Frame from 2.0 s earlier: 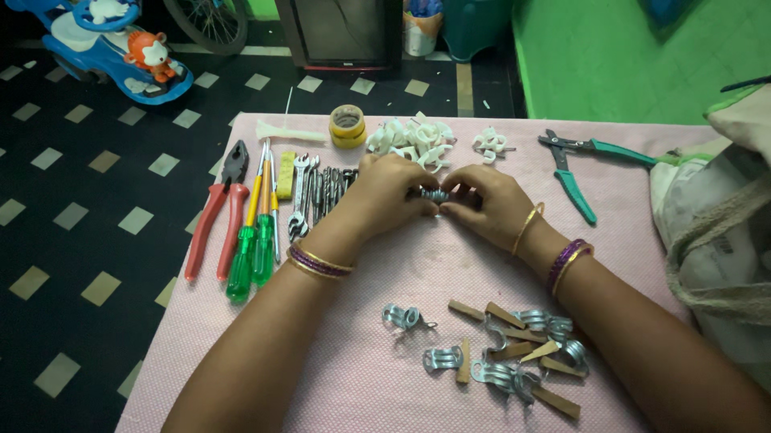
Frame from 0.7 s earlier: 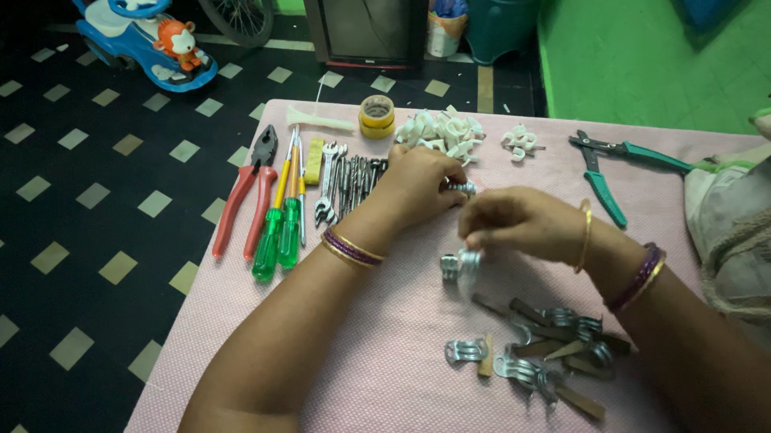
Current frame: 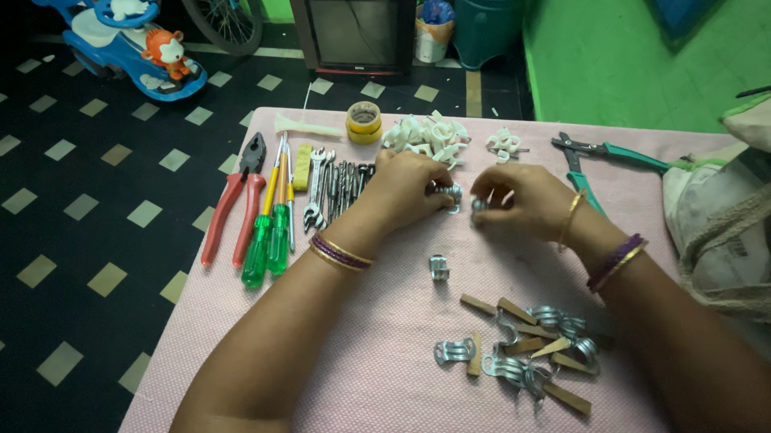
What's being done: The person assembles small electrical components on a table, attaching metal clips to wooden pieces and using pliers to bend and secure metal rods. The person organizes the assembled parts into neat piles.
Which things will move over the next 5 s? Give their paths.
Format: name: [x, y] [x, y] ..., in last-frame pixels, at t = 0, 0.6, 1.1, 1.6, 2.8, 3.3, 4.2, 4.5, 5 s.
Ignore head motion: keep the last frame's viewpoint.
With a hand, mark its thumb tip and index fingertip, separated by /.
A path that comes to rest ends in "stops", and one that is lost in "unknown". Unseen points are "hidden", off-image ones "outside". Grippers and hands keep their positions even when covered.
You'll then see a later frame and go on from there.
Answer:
silver metal saddle clip: [479, 208] [465, 196] [461, 197] [465, 200] [465, 200] [465, 200] hidden hidden hidden
silver metal saddle clip: [438, 267] [438, 267] [438, 267] [438, 267] [492, 231] [486, 194] [479, 195] stops
left hand: [448, 204]/[448, 188] [449, 205]/[449, 189] [449, 207]/[468, 185] [451, 208]/[466, 198] [450, 209]/[465, 199] [452, 208]/[465, 200] [452, 209]/[463, 197] [454, 208]/[473, 190] [453, 206]/[484, 191]
right hand: [476, 222]/[473, 195] [468, 207]/[471, 182] [470, 204]/[475, 184] [466, 206]/[471, 187] [487, 242]/[486, 218] [485, 207]/[486, 171] [481, 208]/[481, 187] [483, 206]/[480, 183] [477, 200]/[479, 180]

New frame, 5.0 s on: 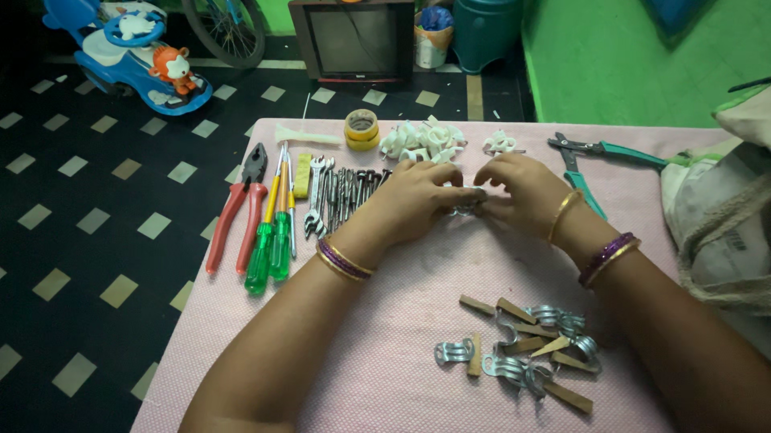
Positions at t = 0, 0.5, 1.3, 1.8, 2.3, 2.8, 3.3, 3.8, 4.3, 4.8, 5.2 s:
silver metal saddle clip: [453, 351] [451, 354] [490, 252] [504, 203] [488, 198] [489, 199] stops
silver metal saddle clip: [543, 314] [543, 314] [543, 314] [543, 314] [543, 314] [543, 314] [543, 314] [543, 314] [549, 315] [535, 241] [533, 240]
wooden wedge: [516, 310] [516, 310] [516, 310] [516, 310] [516, 310] [516, 310] [516, 310] [516, 310] [516, 296] [516, 282] [516, 271]
left hand: [451, 210]/[481, 195] [451, 209]/[480, 198] [454, 210]/[480, 199] [455, 210]/[481, 197] [455, 212]/[482, 196] [455, 212]/[482, 195] [453, 214]/[478, 192] [469, 210]/[484, 174] [533, 319]/[570, 313] [538, 256]/[548, 229] [534, 255]/[543, 217]
right hand: [474, 204]/[476, 184] [469, 374]/[452, 360] [487, 257]/[497, 237] [502, 213]/[504, 194] [493, 209]/[493, 192] [493, 210]/[493, 193] [492, 212]/[493, 195] [500, 204]/[503, 180] [514, 197]/[519, 170] [509, 183]/[516, 188] [513, 193]/[508, 195]

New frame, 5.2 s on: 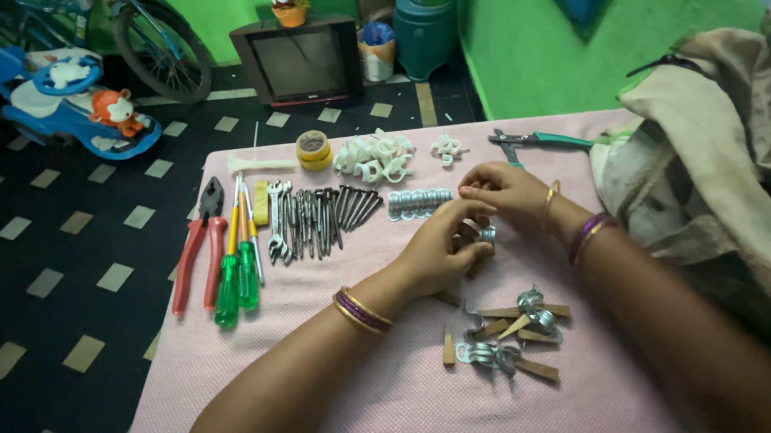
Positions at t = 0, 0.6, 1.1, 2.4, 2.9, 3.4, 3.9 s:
silver metal saddle clip: [487, 235] [478, 228] [470, 203] [463, 205] stops
left hand: [488, 249]/[492, 212] [468, 232]/[470, 199] [465, 223]/[444, 195] [456, 217]/[440, 190] [451, 217]/[438, 192] [450, 216]/[437, 193] [501, 291]/[518, 271]
right hand: [465, 193]/[462, 195] [486, 245]/[469, 215] [478, 212]/[483, 194] [475, 215]/[464, 197] [473, 215]/[477, 187] [472, 217]/[470, 190] [482, 202]/[485, 179]

